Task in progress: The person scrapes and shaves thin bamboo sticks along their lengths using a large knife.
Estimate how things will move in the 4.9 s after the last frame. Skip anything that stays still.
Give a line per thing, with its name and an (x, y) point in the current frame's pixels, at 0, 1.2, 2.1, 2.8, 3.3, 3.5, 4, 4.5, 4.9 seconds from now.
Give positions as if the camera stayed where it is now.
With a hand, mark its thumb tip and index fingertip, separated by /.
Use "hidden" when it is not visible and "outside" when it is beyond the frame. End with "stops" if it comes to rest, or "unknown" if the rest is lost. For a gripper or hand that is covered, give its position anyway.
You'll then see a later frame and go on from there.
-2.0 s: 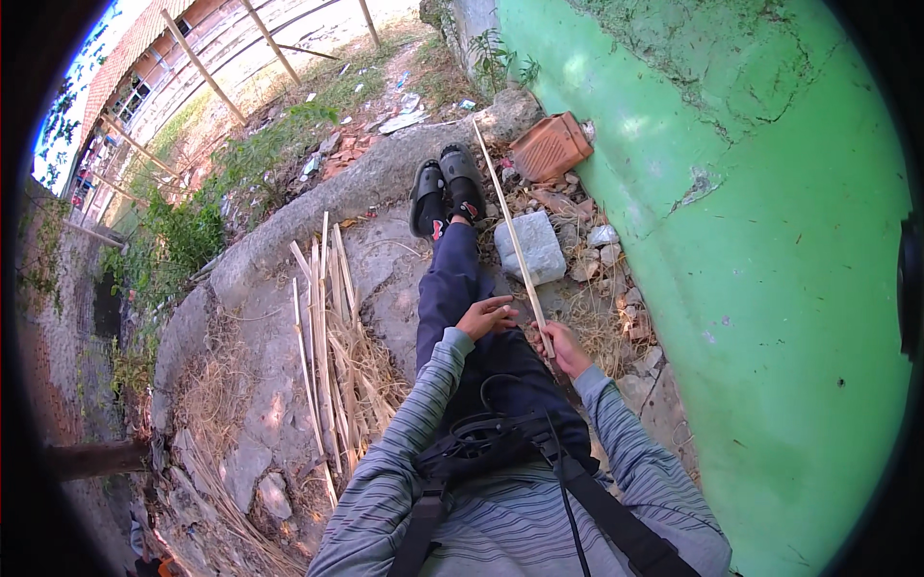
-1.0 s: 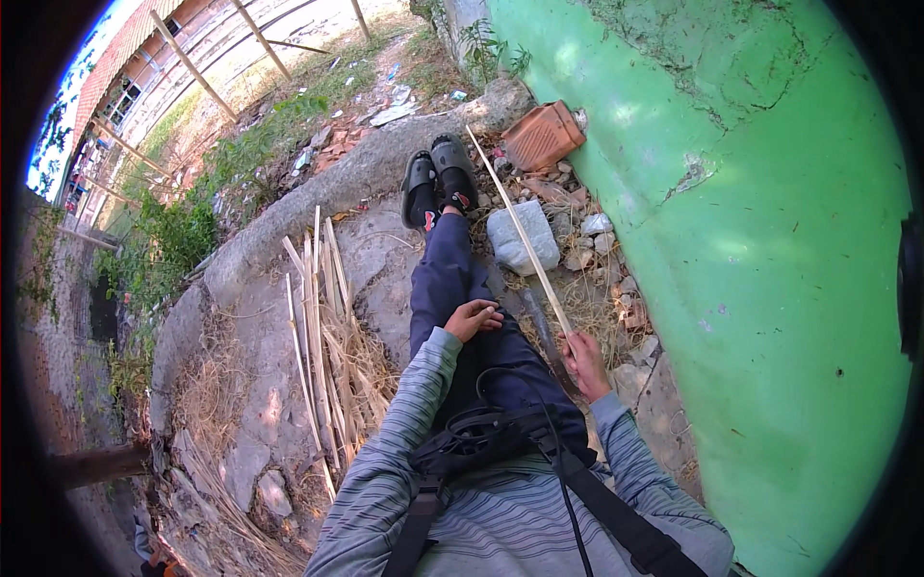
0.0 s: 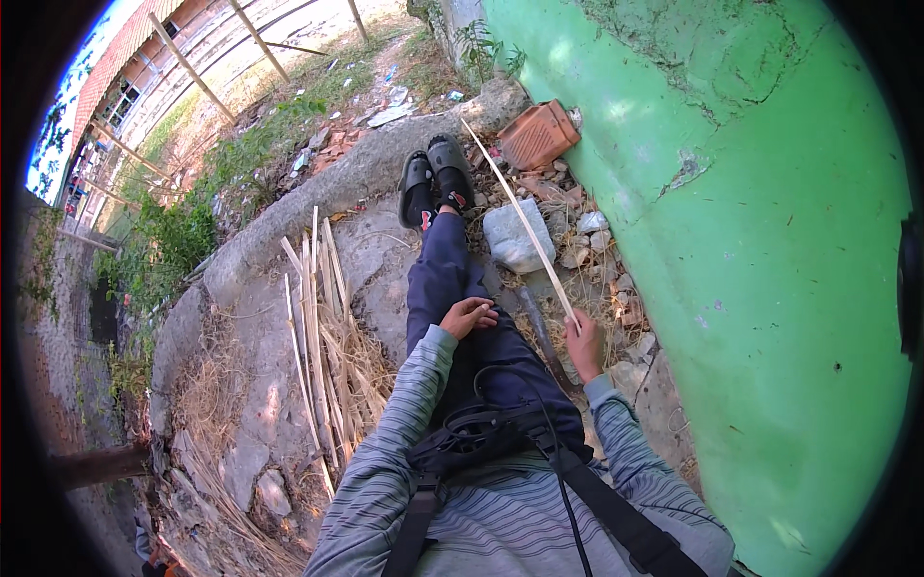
thin bamboo stick: (525, 221) (516, 208) (506, 209) (494, 235) (478, 229) (472, 225) (457, 221) (449, 288) (442, 291)
large knife with dark handle: (540, 332) (540, 332) (540, 332) (540, 332) (543, 326) (544, 321) (563, 297) (567, 266) (535, 271)
left hand: (487, 305)/(493, 305) (490, 306)/(495, 304) (487, 305)/(495, 305) (515, 303)/(520, 297) (495, 299)/(501, 289) (483, 298)/(493, 291) (416, 343)/(428, 334) (388, 407)/(394, 378) (415, 413)/(414, 369)
right hand: (569, 318)/(568, 320) (564, 293)/(564, 274) (556, 308)/(552, 304) (567, 358)/(575, 351) (550, 375)/(561, 369) (553, 368)/(568, 361) (570, 343)/(579, 351) (571, 326)/(577, 336) (561, 325)/(572, 332)

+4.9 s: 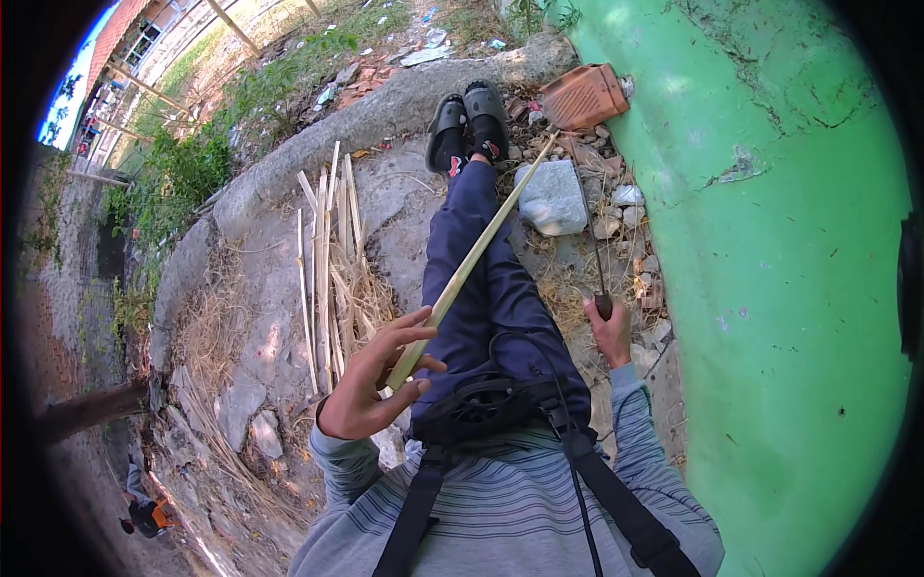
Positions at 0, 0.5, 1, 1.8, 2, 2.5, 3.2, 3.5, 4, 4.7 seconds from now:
thin bamboo stick: (476, 252) (489, 224) (520, 206) (550, 220) (555, 218) (549, 221) (508, 221) (503, 226) (530, 221) (551, 217)
large knife with dark handle: (596, 252) (590, 229) (513, 207) (522, 228) (503, 238) (508, 202) (428, 208) (462, 197) (438, 238) (500, 196)
left hand: (430, 385)/(435, 336) (449, 320)/(435, 284) (419, 308)/(439, 282) (471, 345)/(459, 340) (477, 347)/(463, 342) (464, 337)/(454, 339) (432, 317)/(437, 326) (437, 320)/(438, 332) (407, 354)/(438, 356) (442, 349)/(459, 362)
right hand: (588, 300)/(597, 308) (577, 300)/(589, 309) (525, 321)/(544, 318) (537, 329)/(551, 321) (534, 324)/(546, 314) (524, 292)/(534, 285) (505, 284)/(516, 276) (513, 264)/(527, 264) (498, 311)/(514, 305) (512, 291)/(523, 293)

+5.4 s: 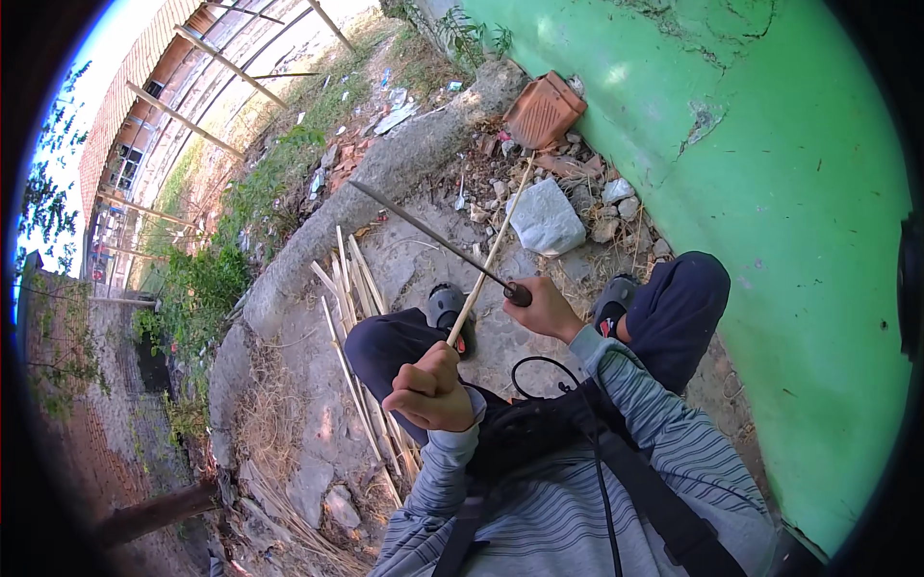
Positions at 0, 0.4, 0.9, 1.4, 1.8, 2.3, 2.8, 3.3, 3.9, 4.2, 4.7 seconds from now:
large knife with dark handle: (445, 244) (451, 230) (431, 263) (433, 267) (431, 276) (414, 305) (426, 280) (450, 250) (472, 233) (455, 234) (495, 222)
left hand: (377, 410)/(427, 395) (377, 399)/(430, 380) (384, 410)/(436, 395) (406, 411)/(449, 400) (402, 398)/(450, 397) (401, 399)/(448, 401) (404, 398)/(448, 401) (395, 391)/(435, 400) (395, 395)/(435, 409) (389, 394)/(431, 408) unknown
right hand: (503, 309)/(514, 306) (501, 306)/(521, 311) (499, 314)/(518, 326) (502, 327)/(528, 329) (514, 333)/(520, 326) (511, 344)/(524, 336) (514, 328)/(525, 321) (516, 300)/(526, 296) (513, 280)/(523, 275) (513, 282)/(522, 275) (519, 262)/(530, 257)

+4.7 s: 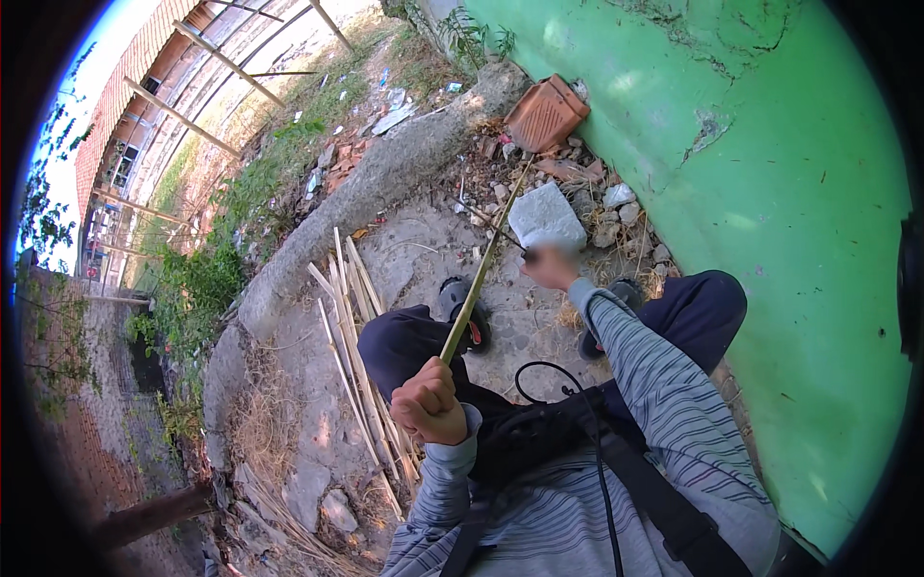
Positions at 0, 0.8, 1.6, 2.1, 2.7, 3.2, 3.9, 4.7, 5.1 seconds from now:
large knife with dark handle: (495, 228) (470, 235) (538, 219) (428, 274) (432, 282) (435, 275) (431, 272) (453, 256) (472, 245)
right hand: (520, 268)/(531, 264) (521, 278)/(528, 271) (544, 256)/(556, 256) (503, 328)/(527, 343) (511, 330)/(533, 335) (503, 329)/(525, 333) (505, 325)/(525, 325) (513, 304)/(524, 301) (520, 299)/(531, 301)

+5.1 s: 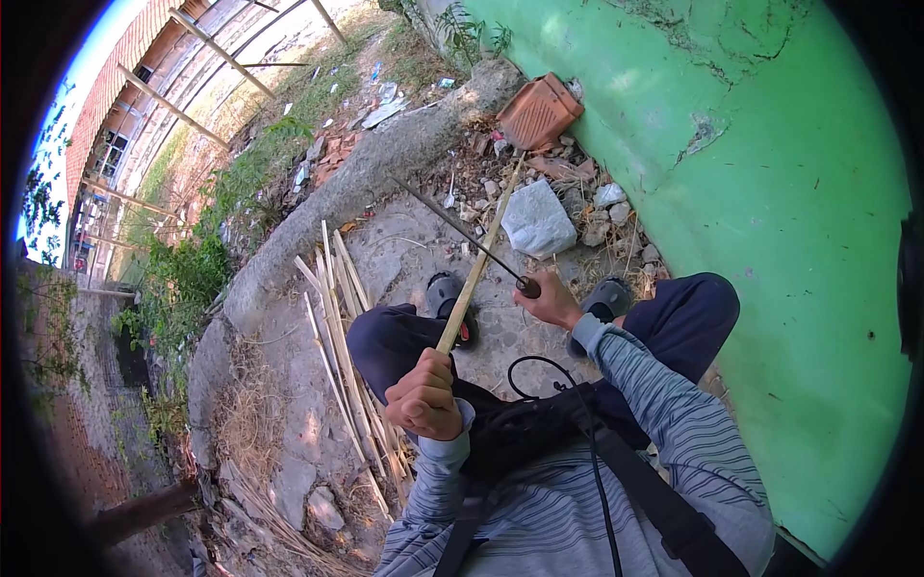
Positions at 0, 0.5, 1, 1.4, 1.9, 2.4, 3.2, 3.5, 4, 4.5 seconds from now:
thin bamboo stick: (482, 254) (474, 257) (433, 362) (461, 357) (470, 335) (478, 331) (486, 329) stops
large knife with dark handle: (468, 237) (521, 233) (477, 222) (448, 296) (402, 395) (399, 408) (407, 378) (391, 429) (417, 366) (413, 362)
left hand: (405, 412)/(448, 400) (395, 404)/(426, 383) outside (336, 574)/(407, 538) (378, 552)/(447, 512) (398, 552)/(457, 513) (436, 556)/(464, 513) (460, 560)/(467, 516) (520, 545)/(468, 516) (516, 539)/(467, 516)
right hand: (516, 293)/(526, 295) (533, 276)/(543, 277) (530, 308)/(547, 309) (528, 350)/(540, 342) (521, 420)/(522, 406) (524, 413)/(520, 397) (523, 402)/(521, 391) (521, 428)/(522, 415) (528, 396)/(532, 387) (522, 394)/(523, 385)

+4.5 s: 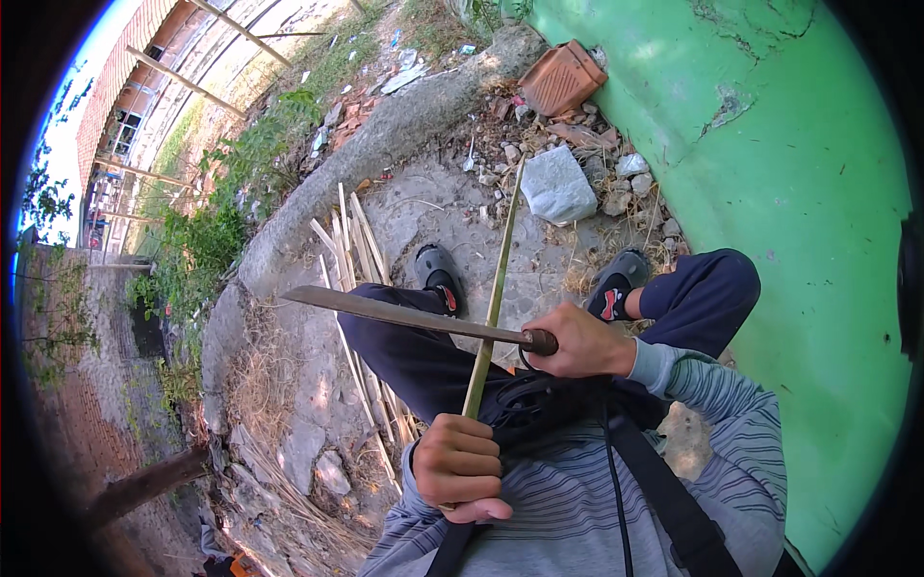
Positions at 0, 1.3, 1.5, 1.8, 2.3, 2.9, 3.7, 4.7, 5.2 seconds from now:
thin bamboo stick: (498, 288) (477, 280) (466, 272) (456, 275) (461, 272) (442, 268) (422, 274) (456, 280) (471, 280)
large knife with dark handle: (423, 319) (441, 249) (403, 280) (421, 249) (423, 243) (455, 220) (442, 219) (537, 214) (506, 192)
left hand: (517, 511)/(468, 482) (369, 509)/(431, 464) (337, 501)/(405, 461) (330, 492)/(394, 457) (337, 494)/(402, 458) (305, 462)/(360, 436) (283, 441)/(335, 427) (343, 462)/(394, 448) (448, 497)/(431, 461)
right hand: (534, 357)/(535, 348) (515, 317)/(524, 312) (503, 331)/(509, 322) (505, 309)/(515, 305) (505, 296)/(516, 293) (501, 271)/(514, 271) (499, 270)/(505, 266) (543, 244)/(551, 244) (517, 249)/(526, 264)

